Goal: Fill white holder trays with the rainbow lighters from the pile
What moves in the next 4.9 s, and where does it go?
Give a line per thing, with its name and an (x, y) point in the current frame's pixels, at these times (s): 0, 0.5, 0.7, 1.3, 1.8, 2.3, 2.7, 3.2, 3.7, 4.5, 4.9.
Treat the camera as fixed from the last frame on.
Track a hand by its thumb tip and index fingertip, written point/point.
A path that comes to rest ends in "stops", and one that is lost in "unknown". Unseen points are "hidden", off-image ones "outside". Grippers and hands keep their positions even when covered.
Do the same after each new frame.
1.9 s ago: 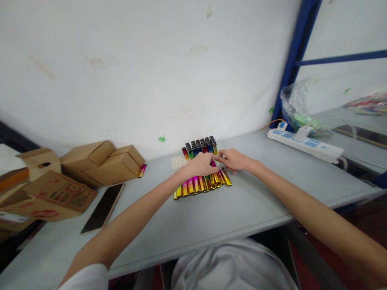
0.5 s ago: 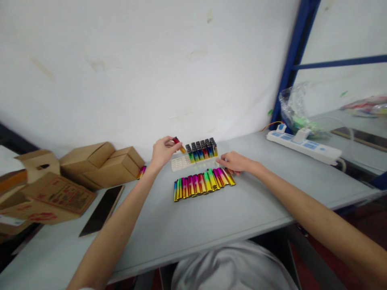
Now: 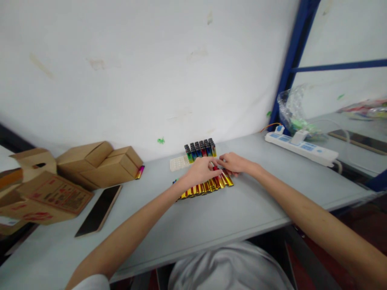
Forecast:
green and gold lighter: (189, 153) (189, 153) (189, 153) (187, 152) (182, 154) (201, 163) (216, 167) (213, 170) (217, 175) stops
left hand: (222, 172)/(218, 169) (188, 153)/(185, 151) (188, 158)/(181, 144) (193, 160)/(190, 149) (188, 158)/(183, 152) (208, 168)/(202, 157) (223, 172)/(216, 163) (221, 171)/(213, 171) (215, 166)/(212, 165) (193, 159)/(191, 152) (189, 154)/(185, 148)

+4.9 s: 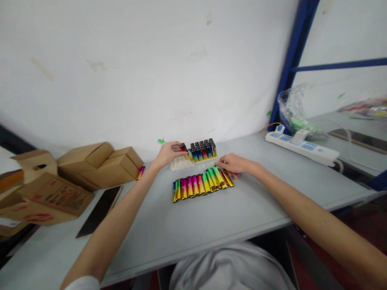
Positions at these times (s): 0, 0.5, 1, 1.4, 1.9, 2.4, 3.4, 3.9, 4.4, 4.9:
red and gold lighter: (184, 150) (197, 163) (203, 173) (208, 178) stops
blue and gold lighter: (190, 155) (190, 155) (190, 155) (190, 155) (190, 155) (188, 150) (184, 179) hidden hidden hidden
left hand: (189, 154)/(185, 149) (203, 165)/(198, 156) (206, 177)/(204, 170) (210, 176)/(205, 174) (185, 155)/(185, 153) (190, 150)/(186, 148) (197, 170)/(196, 173) (193, 166)/(191, 169) (193, 168)/(191, 172) (186, 159)/(185, 160)
right hand: (213, 164)/(223, 173) (213, 164)/(223, 173) (214, 164)/(224, 172) (214, 164)/(223, 172) (213, 164)/(223, 173) (213, 164)/(223, 173) (213, 164)/(223, 173) (214, 164)/(224, 172) (216, 164)/(226, 172) (221, 175)/(223, 166)

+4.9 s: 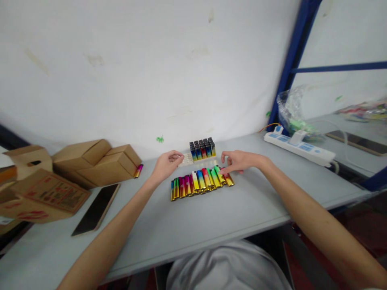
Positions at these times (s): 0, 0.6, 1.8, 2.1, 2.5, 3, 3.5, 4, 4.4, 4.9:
blue and gold lighter: (193, 152) (193, 152) (193, 149) (191, 147) (184, 152) (196, 167) (200, 169) (206, 174) (207, 177) (207, 177)
left hand: (185, 158)/(184, 158) (181, 162)/(181, 163) (196, 156)/(194, 144) (194, 154)/(191, 142) (188, 154)/(183, 147) (203, 171)/(200, 164) (208, 171)/(203, 170) (206, 171)/(200, 170) (191, 152)/(188, 152) (196, 154)/(195, 146)
right hand: (220, 174)/(222, 165) (230, 192)/(217, 169) (222, 150)/(223, 151) (222, 152)/(223, 153) (222, 154)/(223, 155) stops

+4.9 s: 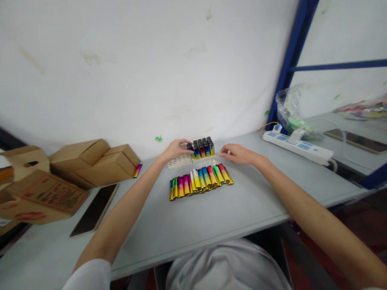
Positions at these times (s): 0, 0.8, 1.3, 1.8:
blue and gold lighter: (190, 149) (175, 180) (177, 186) (174, 187)
left hand: (195, 154)/(194, 146) (181, 176)/(180, 172) (189, 179)/(182, 175) (173, 179)/(167, 179)

